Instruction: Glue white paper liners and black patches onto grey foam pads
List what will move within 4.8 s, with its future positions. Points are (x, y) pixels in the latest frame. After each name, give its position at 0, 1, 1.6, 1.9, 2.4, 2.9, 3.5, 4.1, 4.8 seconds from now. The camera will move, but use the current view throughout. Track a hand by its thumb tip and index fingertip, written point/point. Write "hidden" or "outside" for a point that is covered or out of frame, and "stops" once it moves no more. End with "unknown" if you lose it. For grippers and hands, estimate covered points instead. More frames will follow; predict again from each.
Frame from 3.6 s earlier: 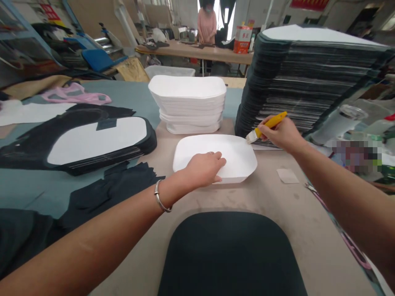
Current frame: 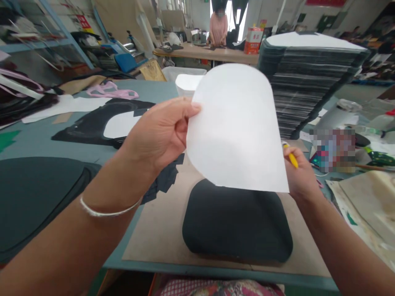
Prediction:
yellow-handled glue brush: (291, 156) (305, 215) (300, 212) (301, 209) (304, 211) (304, 209) (301, 205) (256, 190) hidden
white paper liner: (238, 132) (236, 217) (234, 217) (235, 215) (240, 216) (241, 216) (238, 217) (234, 213) (234, 213)
right hand: (275, 157)/(284, 157) (282, 220)/(290, 224) (281, 218)/(287, 221) (285, 219)/(288, 218) (286, 223)/(291, 221) (285, 224)/(292, 221) (281, 219)/(285, 218) (249, 196)/(243, 190) unknown

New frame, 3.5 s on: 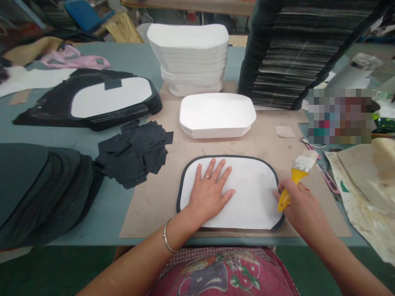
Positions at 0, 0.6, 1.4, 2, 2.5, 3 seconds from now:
yellow-handled glue brush: (296, 178) (250, 167) hidden hidden (225, 161) (258, 177)
white paper liner: (231, 193) (220, 188) stops
small black patch: hidden hidden hidden hidden (153, 172) (223, 186)
left hand: (232, 190)/(232, 169) (230, 188)/(228, 167) (196, 179)/(200, 173) (121, 174)/(128, 176) (146, 178)/(151, 181) (216, 181)/(219, 191)
right hand: (274, 192)/(278, 191) (242, 173)/(237, 167) unknown

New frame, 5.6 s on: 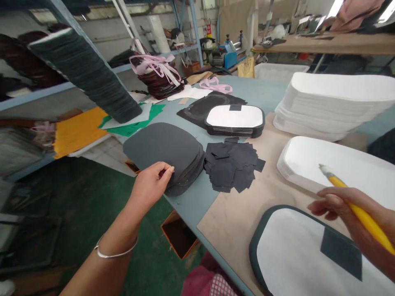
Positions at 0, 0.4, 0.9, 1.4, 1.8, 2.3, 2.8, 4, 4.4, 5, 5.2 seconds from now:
yellow-handled glue brush: (352, 204) (242, 177) (211, 158) outside outside outside outside hidden hidden hidden outside
grey foam pad: (160, 150) (156, 149) (172, 170) (292, 251) outside (346, 288) (344, 289) (332, 268) stops
left hand: (173, 168)/(173, 175) (170, 172)/(171, 174) (199, 213)/(203, 216) (238, 207)/(234, 203) (278, 224)/(264, 228) (273, 219)/(261, 223) (273, 219)/(259, 222) unknown
right hand: (326, 203)/(318, 199) (226, 180)/(230, 185) (197, 165)/(202, 164) (391, 280)/outside outside outside outside unknown

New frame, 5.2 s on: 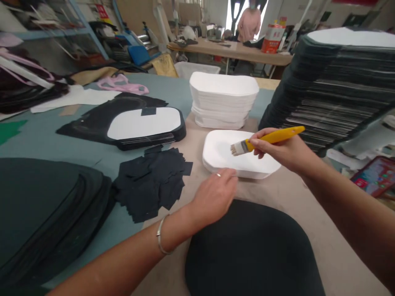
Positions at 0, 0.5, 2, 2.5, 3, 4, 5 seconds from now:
yellow-handled glue brush: (267, 141) (214, 135) (288, 144) (258, 155) (305, 126) (283, 131) (251, 152)
white paper liner: (241, 151) (241, 151) (241, 151) (241, 151) (241, 151) (245, 147) (202, 108)
left hand: (234, 188)/(237, 181) (252, 184)/(250, 171) (249, 164)/(244, 164) (241, 152)/(240, 146) (241, 171)/(241, 160) (250, 125)/(244, 141) (181, 60)/(193, 53)
right hand: (250, 144)/(253, 145) (206, 139)/(209, 142) (282, 146)/(286, 152) (247, 161)/(247, 163) (292, 128)/(291, 129) (267, 133)/(269, 134) (239, 156)/(243, 156)

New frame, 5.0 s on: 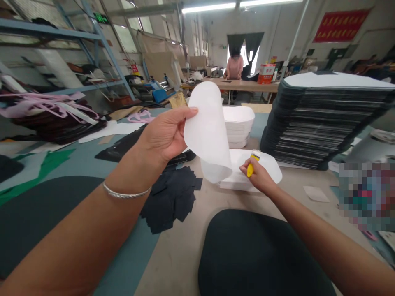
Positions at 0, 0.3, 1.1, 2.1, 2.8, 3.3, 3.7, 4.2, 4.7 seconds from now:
yellow-handled glue brush: (252, 165) (274, 189) (374, 295) (357, 285) (353, 276) (362, 282) (360, 280) (354, 279) (287, 235)
white paper liner: (210, 133) (244, 136) (265, 272) (264, 266) (264, 263) (273, 267) (270, 270) (270, 269) (264, 264)
left hand: (199, 112)/(205, 106) (219, 117)/(238, 109) (216, 239)/(206, 248) (215, 240)/(208, 250) (219, 242)/(209, 246) (218, 243)/(211, 249) (217, 243)/(212, 249) (251, 254)/(247, 230) (269, 269)/(265, 235)
right hand: (241, 169)/(245, 169) (260, 174)/(259, 172) outside (328, 284)/(337, 289) (332, 283)/(340, 285) (333, 288)/(342, 288) (332, 289)/(345, 290) (330, 290)/(338, 288) (280, 251)/(278, 252)

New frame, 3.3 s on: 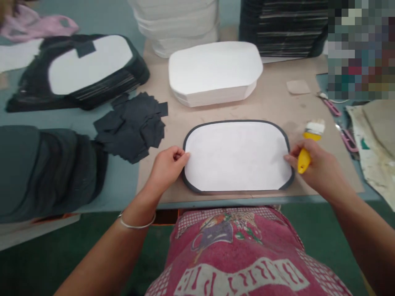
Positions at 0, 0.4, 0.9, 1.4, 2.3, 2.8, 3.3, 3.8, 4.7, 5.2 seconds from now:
yellow-handled glue brush: (310, 146) (308, 145) (303, 146) (254, 131) hidden hidden (241, 136) (253, 132) (251, 119) (212, 129)
white paper liner: (238, 156) (234, 159) (234, 157) (228, 155) stops
small black patch: hidden hidden hidden hidden hidden hidden (121, 150) (215, 145) (230, 130) (225, 131)
left hand: (189, 155)/(184, 161) (188, 155)/(185, 161) (219, 154)/(215, 137) (236, 160)/(234, 137) (220, 154)/(220, 142) (122, 151)/(126, 151) (121, 152)/(128, 153) (203, 148)/(208, 147) (220, 134)/(219, 137) (129, 142)/(123, 136)
right hand: (285, 157)/(292, 155) (284, 158)/(294, 156) (283, 159)/(289, 156) (247, 145)/(245, 146) unknown

